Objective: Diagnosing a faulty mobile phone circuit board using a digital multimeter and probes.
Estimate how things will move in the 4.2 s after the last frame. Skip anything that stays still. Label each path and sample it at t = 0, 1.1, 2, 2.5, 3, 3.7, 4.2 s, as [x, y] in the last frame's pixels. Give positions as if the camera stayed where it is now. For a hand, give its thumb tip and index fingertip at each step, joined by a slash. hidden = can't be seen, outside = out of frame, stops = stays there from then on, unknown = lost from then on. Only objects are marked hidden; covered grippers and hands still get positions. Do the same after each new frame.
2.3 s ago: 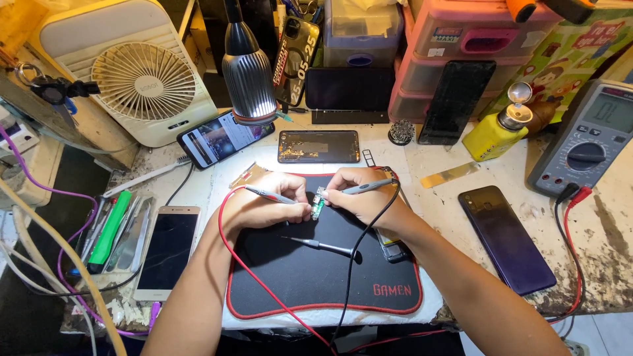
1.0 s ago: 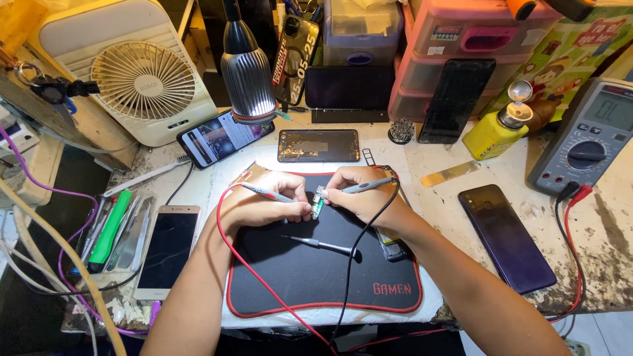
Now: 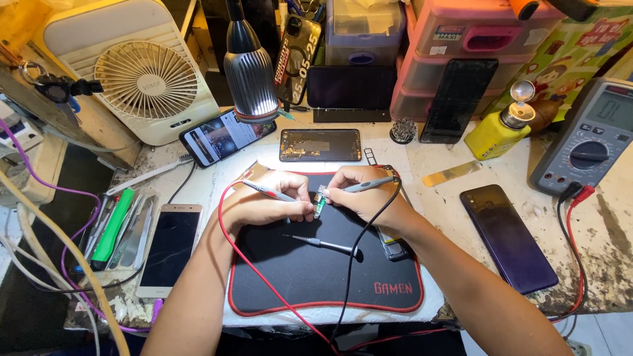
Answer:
right hand: [329, 190]/[326, 194] [322, 205]/[321, 209] [320, 204]/[320, 208] [320, 205]/[322, 208] [324, 200]/[324, 204] [326, 175]/[322, 174] [333, 180]/[331, 188]

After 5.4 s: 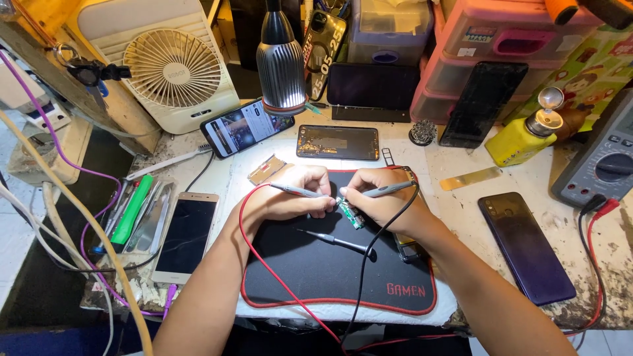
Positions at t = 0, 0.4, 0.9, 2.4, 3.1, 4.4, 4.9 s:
grey multimeter probe with red lead: [298, 191] [297, 191] [298, 191] [307, 202] [311, 199] [309, 205] [309, 205]
grey multimeter probe with black lead: [385, 190] [384, 190] [385, 189] [411, 179] [417, 178] [402, 191] [396, 192]
right hand: [348, 189]/[349, 200] [348, 189]/[349, 200] [348, 188]/[348, 198] [365, 177]/[362, 187] [368, 175]/[365, 181] [358, 194]/[358, 204] [357, 193]/[358, 201]

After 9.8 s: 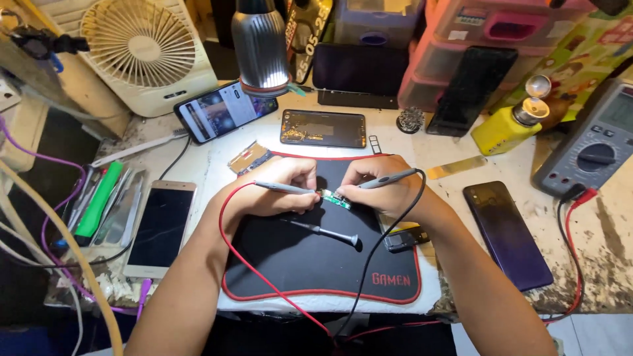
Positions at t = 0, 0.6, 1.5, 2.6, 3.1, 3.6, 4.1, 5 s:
grey multimeter probe with red lead: [285, 188] [286, 187] [308, 205] [310, 206] [311, 205] [313, 204] [311, 203] [317, 205]
small green circuit board: [335, 200] [336, 199] [345, 202] stops
left hand: [317, 201]/[312, 200] [315, 201]/[313, 200] [338, 213]/[337, 208] stops

